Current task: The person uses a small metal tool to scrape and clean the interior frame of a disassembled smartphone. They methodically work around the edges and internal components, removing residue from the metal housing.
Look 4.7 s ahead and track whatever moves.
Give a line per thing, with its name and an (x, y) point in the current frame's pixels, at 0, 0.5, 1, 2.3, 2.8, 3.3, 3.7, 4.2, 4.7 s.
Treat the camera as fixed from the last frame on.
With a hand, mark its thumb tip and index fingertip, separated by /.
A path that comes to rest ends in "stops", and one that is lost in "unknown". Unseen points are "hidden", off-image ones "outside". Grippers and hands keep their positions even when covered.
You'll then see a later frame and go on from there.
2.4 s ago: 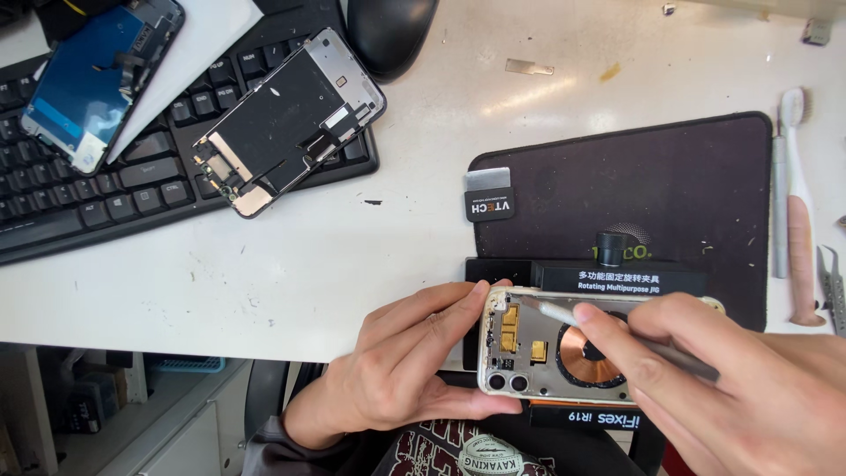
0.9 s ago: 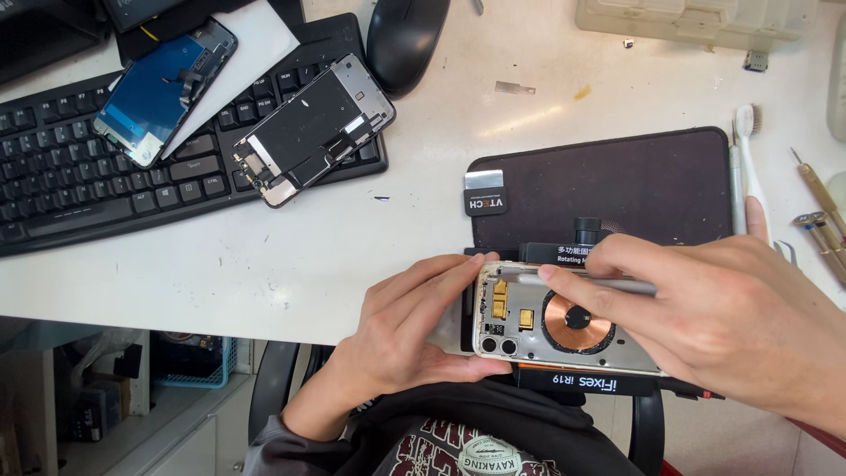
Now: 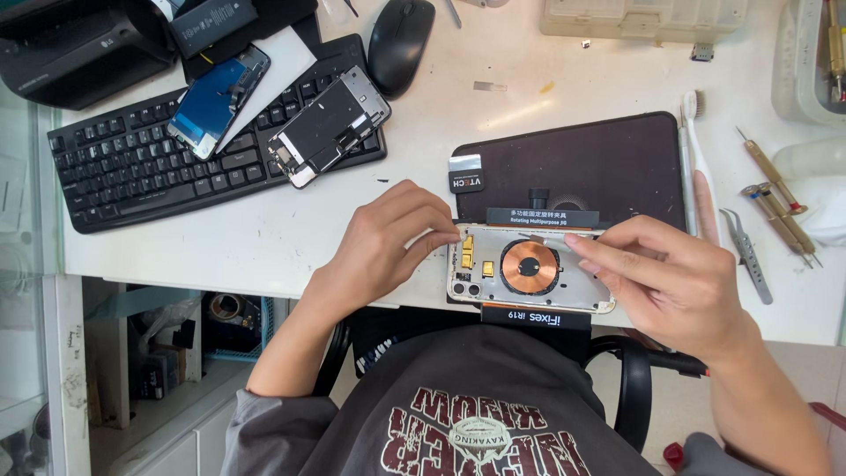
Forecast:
slim silver metal scraper knife: (598, 245) (601, 240) (603, 250) (596, 243) (599, 245) (588, 244) (592, 246) (575, 245) (585, 245)
left hand: (453, 240)/(446, 231) (460, 238)/(442, 203) (497, 275)/(481, 213) (497, 279)/(509, 228) (499, 277)/(508, 225) (498, 279)/(505, 225) stops
right hand: (596, 254)/(579, 232) (602, 246)/(587, 224) (609, 266)/(582, 236) (632, 279)/(573, 226) (640, 281)/(581, 232) (632, 283)/(575, 231) (631, 287)/(569, 231) (623, 291)/(567, 229) (618, 281)/(559, 225)

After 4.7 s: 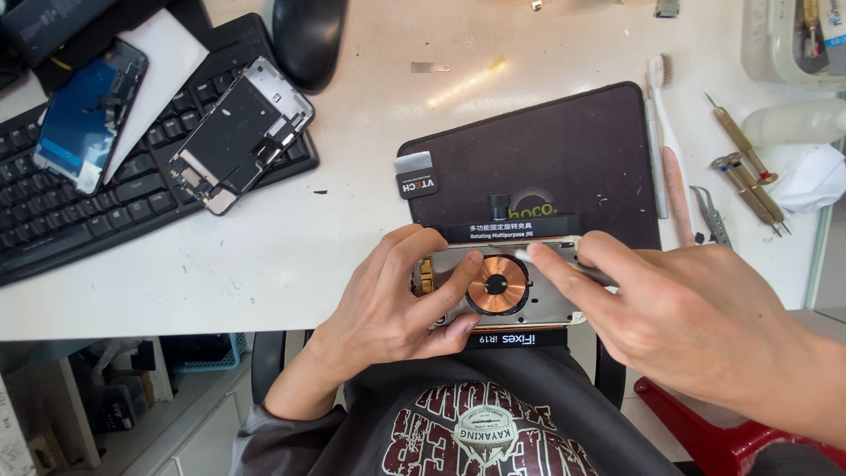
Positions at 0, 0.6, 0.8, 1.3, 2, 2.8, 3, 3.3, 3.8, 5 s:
slim silver metal scraper knife: (564, 266) (540, 263) (595, 262) (567, 258) (568, 260) (583, 261) (645, 256) (680, 275) (664, 310) (588, 335)
left hand: (472, 313)/(471, 259) (475, 310)/(471, 259) (474, 310)/(471, 259) (475, 309)/(475, 257) (475, 309)/(474, 259) (473, 300)/(476, 249) (474, 298)/(465, 246) (438, 299)/(391, 254) (448, 350)/(414, 261) (479, 353)/(469, 311)
right hand: (602, 302)/(534, 246) (599, 300)/(526, 249) (635, 297)/(560, 243) (627, 295)/(542, 240) (631, 295)/(553, 243) (640, 291)/(567, 240) (686, 293)/(625, 250) (692, 289)/(672, 252) (659, 306)/(633, 279) (627, 358)/(555, 322)

